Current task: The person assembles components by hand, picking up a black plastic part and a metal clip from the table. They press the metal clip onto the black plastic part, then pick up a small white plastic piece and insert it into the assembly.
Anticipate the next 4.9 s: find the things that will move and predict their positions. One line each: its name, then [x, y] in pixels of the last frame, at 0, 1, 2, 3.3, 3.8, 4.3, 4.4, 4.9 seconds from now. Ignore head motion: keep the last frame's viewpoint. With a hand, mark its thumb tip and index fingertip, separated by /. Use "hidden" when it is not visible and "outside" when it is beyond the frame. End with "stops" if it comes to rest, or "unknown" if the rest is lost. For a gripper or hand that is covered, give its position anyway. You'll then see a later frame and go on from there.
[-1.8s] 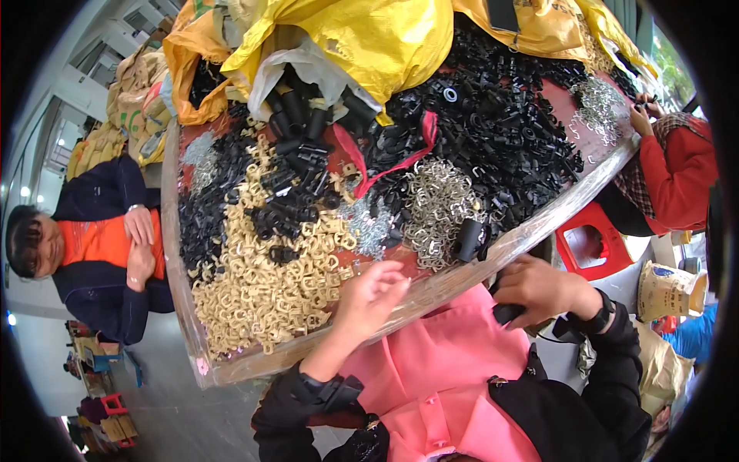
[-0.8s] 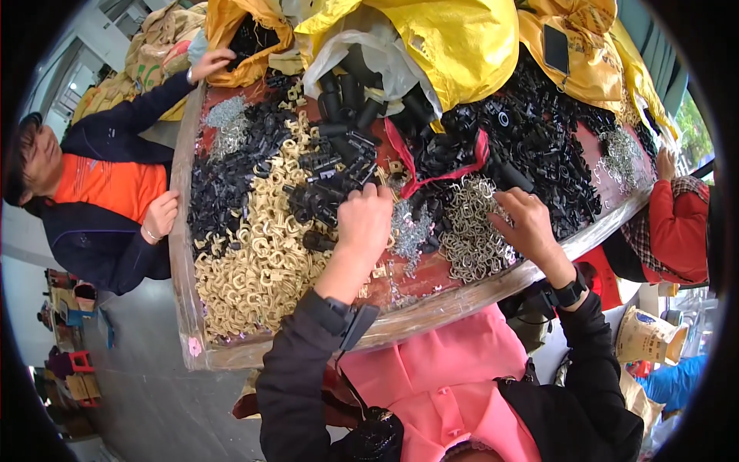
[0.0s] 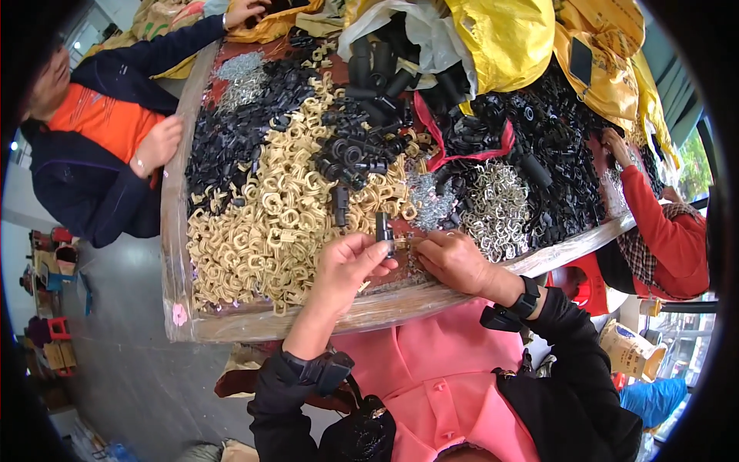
black plastic stem insert: [385, 232] [417, 284] [447, 272] [451, 294] [448, 292] [442, 278] [439, 279] [441, 273]
left hand: [382, 248]/[385, 246] [442, 275]/[434, 271] [437, 273]/[448, 260] [443, 295]/[455, 286] [438, 292]/[450, 282] [430, 285]/[440, 277] [427, 285]/[438, 276] [429, 280]/[440, 270]
right hand: [426, 261]/[421, 249] [444, 271]/[436, 273] [457, 286]/[460, 277] [463, 320]/[448, 300] [461, 321]/[452, 294] [490, 239]/[492, 234] [493, 235]/[495, 230] [501, 229]/[500, 237]

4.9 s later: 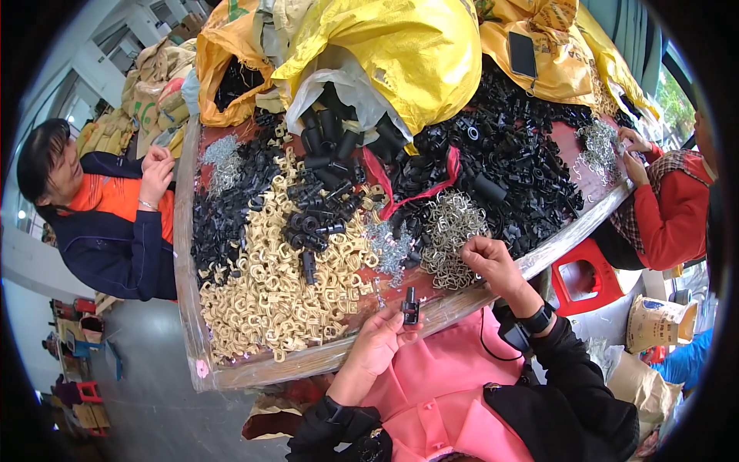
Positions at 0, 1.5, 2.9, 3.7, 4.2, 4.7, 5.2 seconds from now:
black plastic stem insert: [410, 307] [420, 308] [397, 318] [385, 319] [403, 316] [389, 320] [389, 313]
U-shaped metal clip: [464, 251] [424, 309] hidden hidden hidden hidden hidden
cream plastic catch: hidden hidden hidden [394, 323] [408, 328] [391, 327] [392, 319]
left hand: [398, 315]/[410, 304] [410, 318]/[419, 304] [387, 328]/[396, 315] [375, 329]/[383, 316] [397, 329]/[403, 316] [385, 329]/[392, 319] [385, 323]/[392, 312]
right hand: [462, 255]/[465, 262] [431, 320]/[432, 311] [416, 331]/[413, 320] [396, 321]/[401, 322] [410, 325]/[413, 329] [474, 273]/[478, 263] [509, 240]/[515, 237]

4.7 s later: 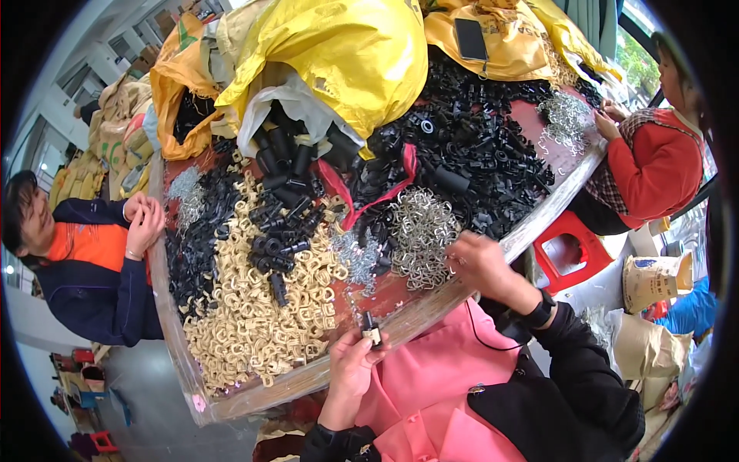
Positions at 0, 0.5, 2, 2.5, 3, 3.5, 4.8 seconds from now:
black cylindrical housing: [450, 180] [450, 180] [453, 178] [422, 293] [418, 305] [420, 314] [419, 339]
black plastic stem insert: [369, 329] [369, 322] [390, 320] [389, 312] [389, 320] [390, 322] hidden
cream plastic catch: [373, 336] [372, 328] [389, 327] [384, 313] [383, 319] hidden hidden
left hand: [366, 340]/[373, 328] [365, 333]/[371, 321] [381, 332]/[388, 319] [380, 318]/[382, 299] [382, 324]/[385, 308] [390, 325]/[390, 311] [408, 339]/[371, 287]
right hand: [450, 268]/[452, 258] [482, 228]/[488, 225] [458, 194]/[458, 172] [431, 299]/[424, 271] [427, 319]/[419, 293] [429, 329]/[418, 306] [425, 374]/[380, 336]

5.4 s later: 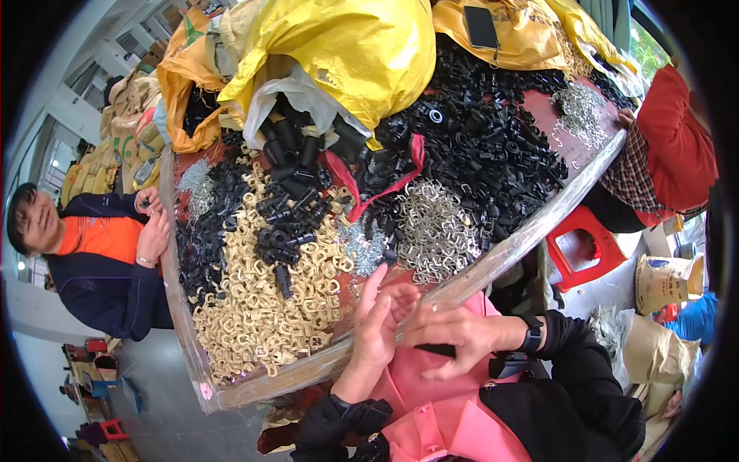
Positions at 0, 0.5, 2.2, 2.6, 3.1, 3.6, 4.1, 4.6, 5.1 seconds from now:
black plastic stem insert: hidden hidden hidden [269, 242] [344, 291] [375, 302] [379, 316] [371, 306] [373, 305]
left hand: [386, 299]/[383, 267] [411, 314]/[404, 248] [294, 235]/[293, 225] [273, 246]/[269, 229] [331, 291]/[331, 283] [397, 303]/[392, 293] [398, 304]/[386, 301] [387, 297]/[387, 300] [390, 302]/[392, 298]
right hand: [426, 367]/[409, 341] [445, 367]/[427, 342] [389, 296]/[391, 289] [390, 287]/[388, 280] [391, 284]/[390, 274] [390, 291]/[387, 287] [393, 295]/[390, 291] [393, 297]/[392, 295] [396, 303]/[401, 306]

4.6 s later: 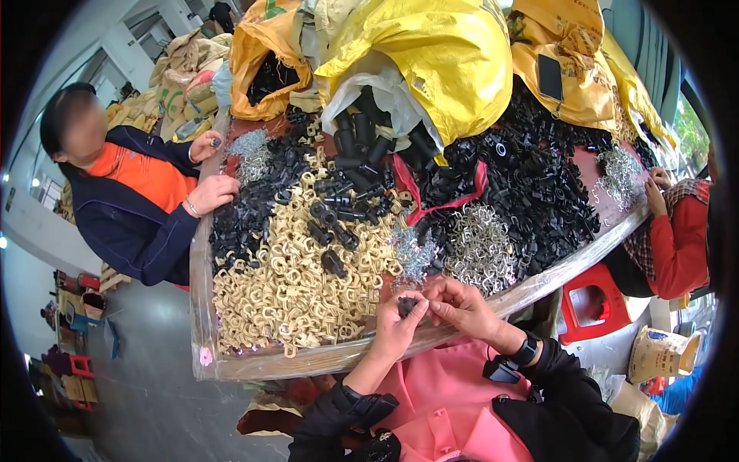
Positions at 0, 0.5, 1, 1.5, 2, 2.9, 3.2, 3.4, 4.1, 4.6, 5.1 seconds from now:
black plastic stem insert: [408, 306] [410, 305] [432, 301] [441, 310] [430, 309] [432, 300] [430, 299] [433, 298] [448, 288] [441, 301] [443, 305]
U-shaped metal clip: hidden hidden hidden hidden hidden hidden hidden [479, 248] [455, 278] [452, 302] [454, 303]
left hand: [425, 301]/[424, 305] [428, 306]/[429, 303] [421, 307]/[429, 292] [432, 317]/[441, 306] [418, 313]/[431, 305] [420, 305]/[431, 301] [420, 304]/[429, 302] [421, 302]/[431, 300] [434, 293]/[446, 286] [427, 304]/[444, 297] [434, 313]/[443, 303]
right hand: [433, 301]/[431, 299] [435, 308]/[438, 311] [441, 316]/[443, 307] [446, 327]/[447, 320] [472, 287]/[473, 278] [471, 268]/[473, 266] [478, 260]/[478, 255] [485, 253]/[484, 248] [462, 277]/[461, 278] [461, 304]/[460, 307] [462, 302]/[461, 307]

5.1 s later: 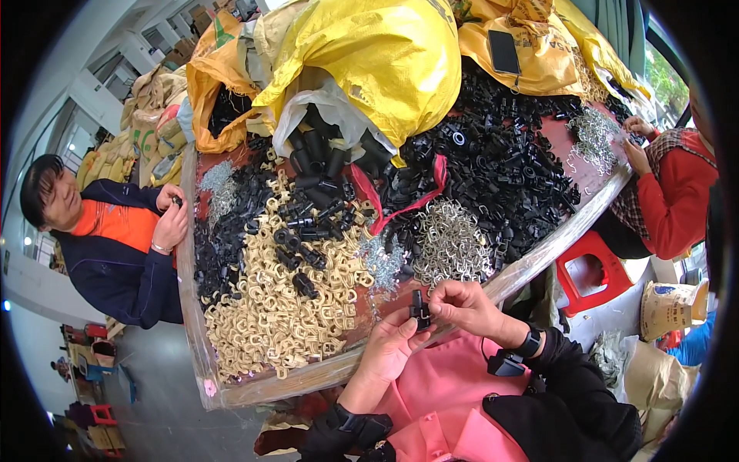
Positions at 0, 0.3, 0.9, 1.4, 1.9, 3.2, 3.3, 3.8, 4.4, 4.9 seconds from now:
black plastic stem insert: [419, 311] [419, 312] [417, 314] [351, 307] [385, 302] [405, 313] [406, 313] [375, 316] [394, 306] [397, 309]
cream plastic catch: hidden hidden hidden hidden hidden [407, 321] [408, 321] [378, 323] [396, 312] [400, 314]
left hand: [410, 320]/[419, 308] [411, 323]/[419, 310] [410, 325]/[417, 312] [348, 318]/[352, 310] [372, 311]/[385, 295] [398, 327]/[405, 311] [399, 325]/[405, 312] [370, 325]/[379, 315] [389, 315]/[395, 307] [392, 317]/[398, 308]
right hand: [434, 307]/[436, 311] [428, 320]/[433, 316] [425, 329]/[431, 321] [370, 277]/[374, 270] [401, 298]/[397, 296] [410, 313]/[414, 318] [411, 312]/[413, 316] [492, 251]/[491, 241] [502, 244]/[502, 234] [491, 257]/[489, 245]

